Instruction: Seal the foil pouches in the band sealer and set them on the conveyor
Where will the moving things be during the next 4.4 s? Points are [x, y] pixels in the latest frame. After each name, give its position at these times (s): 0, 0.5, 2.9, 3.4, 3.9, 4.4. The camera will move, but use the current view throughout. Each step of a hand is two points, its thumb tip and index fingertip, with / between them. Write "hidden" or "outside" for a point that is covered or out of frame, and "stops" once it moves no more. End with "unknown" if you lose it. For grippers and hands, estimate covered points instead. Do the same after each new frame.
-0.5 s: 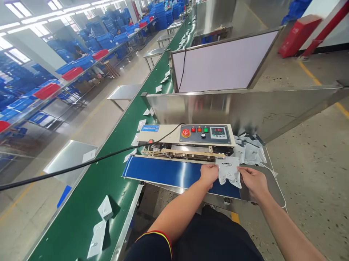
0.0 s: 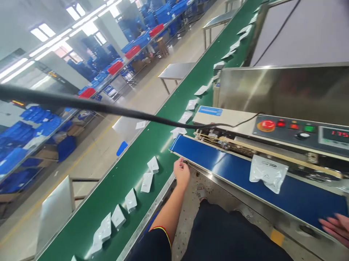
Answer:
white foil pouch: [153, 165] [156, 160] [197, 142] stops
white foil pouch: hidden hidden [166, 155] [163, 160] [256, 183] [348, 204]
left hand: [186, 164]/[183, 158] [156, 162]/[154, 160] [163, 161]/[162, 158] [159, 156]/[162, 160] [253, 168]/[247, 175] [338, 187]/[328, 195]

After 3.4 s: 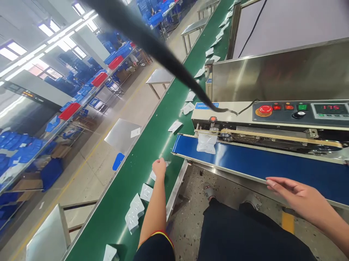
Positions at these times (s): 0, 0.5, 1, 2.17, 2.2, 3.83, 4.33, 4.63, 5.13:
white foil pouch: [166, 165] [270, 168] outside [235, 148] [235, 148] hidden hidden hidden hidden
white foil pouch: hidden hidden hidden [164, 147] [164, 146] [222, 127] stops
white foil pouch: hidden hidden hidden hidden hidden hidden [168, 148] [170, 146] [203, 146]
left hand: [161, 161]/[165, 165] [265, 152]/[259, 161] [342, 157]/[335, 166] [162, 150]/[165, 153] [161, 149]/[164, 152] [209, 152]/[208, 147] [164, 143]/[164, 143] [171, 143]/[172, 141] [207, 138]/[208, 140]
right hand: [267, 180]/[263, 180] [283, 164]/[269, 165] outside unknown

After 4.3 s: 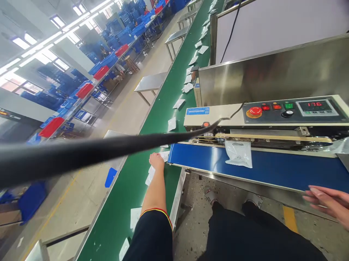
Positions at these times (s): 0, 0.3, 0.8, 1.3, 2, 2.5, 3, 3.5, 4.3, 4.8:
white foil pouch: [164, 156] [166, 153] [200, 151] [294, 170] [289, 164] [248, 144] [248, 144] [248, 144] hidden hidden
bunch of white foil pouches: hidden hidden hidden hidden hidden [143, 218] [143, 218] [148, 207] [140, 224] [131, 217]
bunch of white foil pouches: hidden hidden hidden hidden hidden [168, 155] [161, 153] [159, 152] [154, 170] [142, 192]
left hand: [159, 153]/[160, 153] [167, 152]/[167, 150] [204, 147]/[204, 148] [345, 160]/[337, 164] [303, 153]/[305, 155] [218, 159]/[218, 160] [160, 192]/[165, 191] [150, 211]/[154, 213] [144, 229]/[147, 229] [132, 220]/[132, 224]

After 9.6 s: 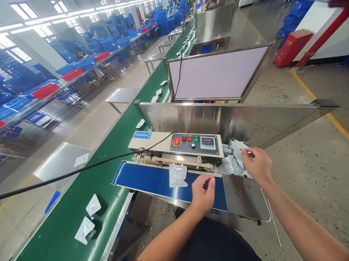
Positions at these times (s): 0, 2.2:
white foil pouch: [240, 154] [154, 174]
left hand: [214, 178]/[216, 180] [97, 188]/[97, 193]
right hand: [243, 150]/[242, 152] [173, 213]/[177, 210]

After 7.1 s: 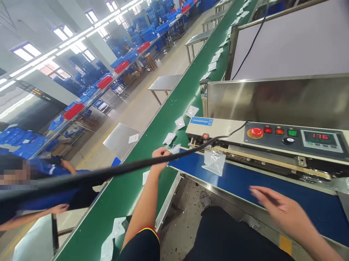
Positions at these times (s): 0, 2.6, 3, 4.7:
white foil pouch: [174, 150] [205, 153] [205, 153] hidden
white foil pouch: hidden [175, 145] [317, 205] [218, 165]
left hand: [168, 154]/[169, 157] [176, 147]/[177, 147] [311, 198]/[305, 194] [155, 164]/[157, 164]
right hand: [246, 189]/[241, 184] [246, 185]/[242, 184] [329, 208]/[313, 206] [251, 196]/[254, 199]

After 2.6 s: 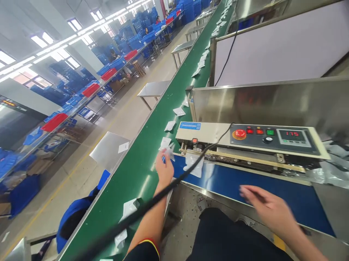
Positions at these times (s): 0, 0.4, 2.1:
white foil pouch: [166, 153] [299, 201] [209, 169]
left hand: [167, 155]/[169, 154] [294, 195]/[289, 191] [147, 175]/[150, 174]
right hand: [236, 188]/[233, 187] [310, 202]/[297, 201] [243, 198]/[245, 200]

